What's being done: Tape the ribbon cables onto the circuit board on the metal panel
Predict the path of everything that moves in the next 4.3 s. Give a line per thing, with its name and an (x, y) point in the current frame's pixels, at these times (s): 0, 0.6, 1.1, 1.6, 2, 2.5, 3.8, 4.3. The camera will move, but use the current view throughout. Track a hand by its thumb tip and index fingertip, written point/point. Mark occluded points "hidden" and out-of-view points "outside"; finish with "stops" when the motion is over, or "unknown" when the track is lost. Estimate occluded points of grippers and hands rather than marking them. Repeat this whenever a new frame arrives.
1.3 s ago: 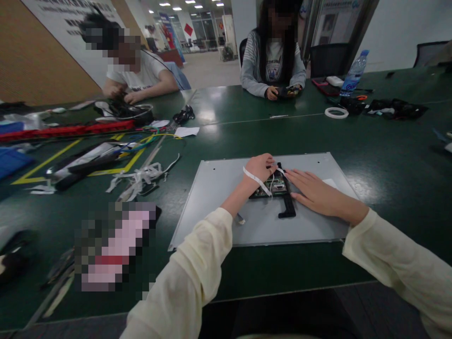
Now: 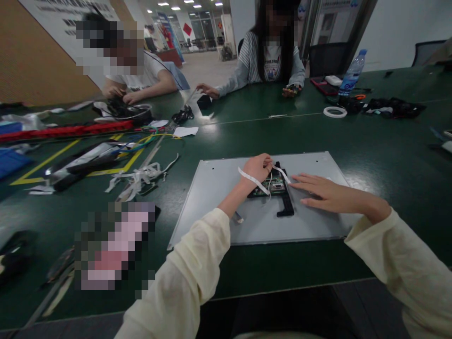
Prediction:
white tape strip: (269, 185) (267, 189) (266, 191) (263, 191) (268, 175) (296, 175) (289, 200) (288, 200)
white tape strip: (254, 180) (251, 178) (245, 173) (248, 174) (242, 169) (242, 173) (252, 225) (256, 226)
left hand: (270, 165)/(273, 162) (271, 159)/(273, 158) (272, 175)/(267, 174) (270, 179)/(269, 174) (279, 169)/(283, 161) (297, 183)/(298, 177) (280, 200)/(278, 205) (280, 201)/(276, 206)
right hand: (304, 204)/(290, 185) (299, 184)/(288, 179) (298, 185)/(288, 181) (298, 186)/(288, 183) (299, 182)/(289, 176) (303, 178)/(301, 186) (294, 195)/(299, 200) (294, 197)/(301, 201)

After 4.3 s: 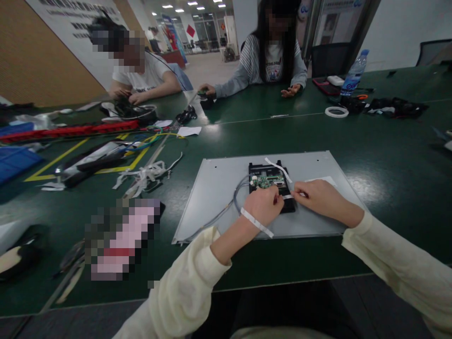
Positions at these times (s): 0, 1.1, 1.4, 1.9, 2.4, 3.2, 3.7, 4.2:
white tape strip: (256, 222) (258, 224) (258, 223) (254, 219) (230, 207) (213, 193) (213, 198) (232, 181)
grey cable bundle: (237, 193) (237, 193) (237, 193) (237, 193) (237, 193) (233, 197) (228, 206) (230, 200)
left hand: (280, 198)/(277, 203) (270, 200)/(269, 201) (270, 199)/(270, 200) (275, 197)/(272, 202) (267, 204)/(260, 211) (241, 172)/(237, 181) (245, 178)/(242, 186) (241, 182)/(241, 186)
right hand: (294, 194)/(301, 199) (304, 182)/(304, 177) (305, 181)/(301, 168) (307, 179)/(302, 165) (308, 179)/(302, 165) (295, 186)/(283, 170) (240, 204)/(228, 205) (257, 189)/(250, 189)

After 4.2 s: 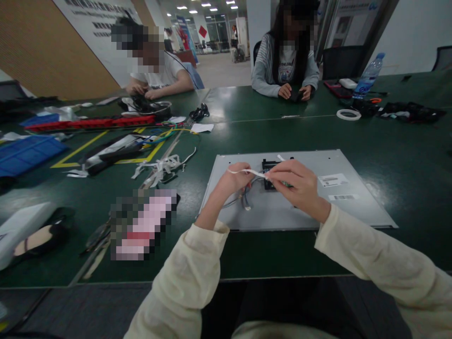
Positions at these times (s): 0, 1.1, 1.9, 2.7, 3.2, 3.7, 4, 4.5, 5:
white tape strip: (251, 172) (255, 170) (253, 178) (253, 177) (253, 176) (252, 177) (254, 178) (253, 187) (251, 187)
left hand: (254, 176)/(254, 180) (252, 177)/(257, 178) (244, 184)/(253, 181) (252, 177)/(250, 181) (252, 176)/(250, 179) (250, 178)/(249, 173) (251, 178)/(255, 175) (255, 181)/(253, 174) (255, 185)/(254, 168)
right hand: (273, 181)/(267, 180) (268, 187)/(263, 185) (266, 190)/(262, 189) (261, 193)/(257, 194) (260, 196)/(255, 195) (259, 197)/(256, 197) (258, 201)/(255, 201) (256, 211)/(257, 214) (259, 218)/(252, 212)

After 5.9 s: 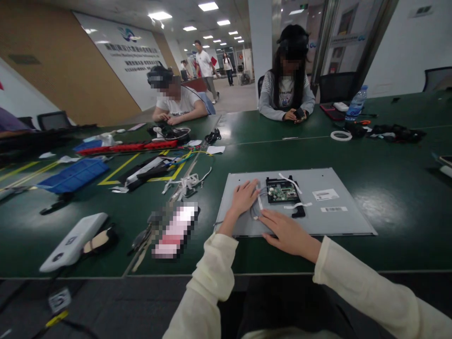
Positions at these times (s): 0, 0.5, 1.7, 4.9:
grey metal panel: (287, 202) (287, 202) (331, 190) (339, 160)
left hand: (258, 191)/(258, 182) (255, 189)/(255, 178) (248, 185)/(245, 172) (262, 192)/(267, 187)
right hand: (266, 236)/(259, 219) (264, 235)/(256, 217) (290, 194)/(288, 179) unknown

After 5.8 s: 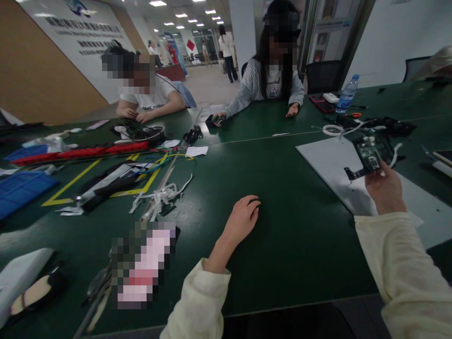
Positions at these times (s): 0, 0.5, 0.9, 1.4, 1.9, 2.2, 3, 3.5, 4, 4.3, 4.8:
circuit board in black bracket: (345, 169) (321, 171) (277, 205) (277, 205) (280, 204) stops
white tape strip: (367, 160) (338, 155) (284, 181) (285, 182) (287, 181) (289, 181) (288, 181) (286, 184) (287, 187) stops
white tape strip: (359, 191) (359, 191) (359, 191) (359, 191) (359, 191) (359, 191) (359, 191) (359, 191) (359, 191) (359, 191) (345, 165)
white tape strip: (317, 161) (288, 163) (244, 212) (246, 211) (249, 206) (249, 203) (250, 205) (247, 203) stops
grey cable bundle: (314, 163) (283, 171) (241, 222) (242, 220) (246, 219) (245, 217) (246, 220) (224, 244) (221, 241) stops
left hand: (257, 210)/(263, 204) (253, 200)/(253, 188) (248, 196)/(251, 192) (246, 196)/(251, 195) (253, 202)/(253, 190) (251, 200)/(248, 186) (255, 206)/(248, 189) (271, 189)/(263, 171) (273, 181)/(270, 189) stops

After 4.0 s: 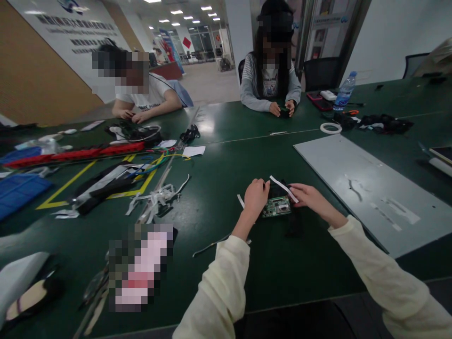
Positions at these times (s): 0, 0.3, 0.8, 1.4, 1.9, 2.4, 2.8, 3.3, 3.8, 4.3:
grey metal panel: (369, 186) (369, 186) (369, 186) (369, 186) (367, 188) (371, 187) (355, 189) (331, 195) stops
circuit board in black bracket: (276, 204) (277, 204) (278, 205) (276, 191) (276, 205) (274, 203) (271, 202) (273, 198) (277, 201) (277, 205)
white tape strip: (355, 187) (355, 187) (344, 164) (251, 197) (256, 197) (253, 194) (248, 191) (248, 188) (255, 190) (246, 194)
white tape strip: (241, 201) (241, 201) (241, 201) (241, 201) (241, 201) (241, 201) (245, 212) (250, 215) stops
grey cable bundle: (222, 240) (222, 240) (222, 240) (222, 240) (222, 240) (222, 240) (244, 228) (249, 224) (246, 233) (245, 227)
left hand: (270, 181)/(267, 189) (270, 182)/(268, 190) (270, 183)/(267, 190) (268, 186)/(266, 192) (269, 183)/(265, 190) (267, 180)/(264, 188) (266, 177)/(262, 187) (268, 174)/(263, 185) (272, 177)/(267, 187) (262, 176)/(259, 173)
right hand: (292, 189)/(289, 186) (357, 168)/(358, 172) (348, 168)/(346, 179) (253, 196)/(263, 197) (322, 173)/(324, 170) (333, 179)/(339, 171) (317, 188)/(322, 175) (303, 201)/(306, 184) (310, 186)/(302, 181) (283, 195)/(282, 185)

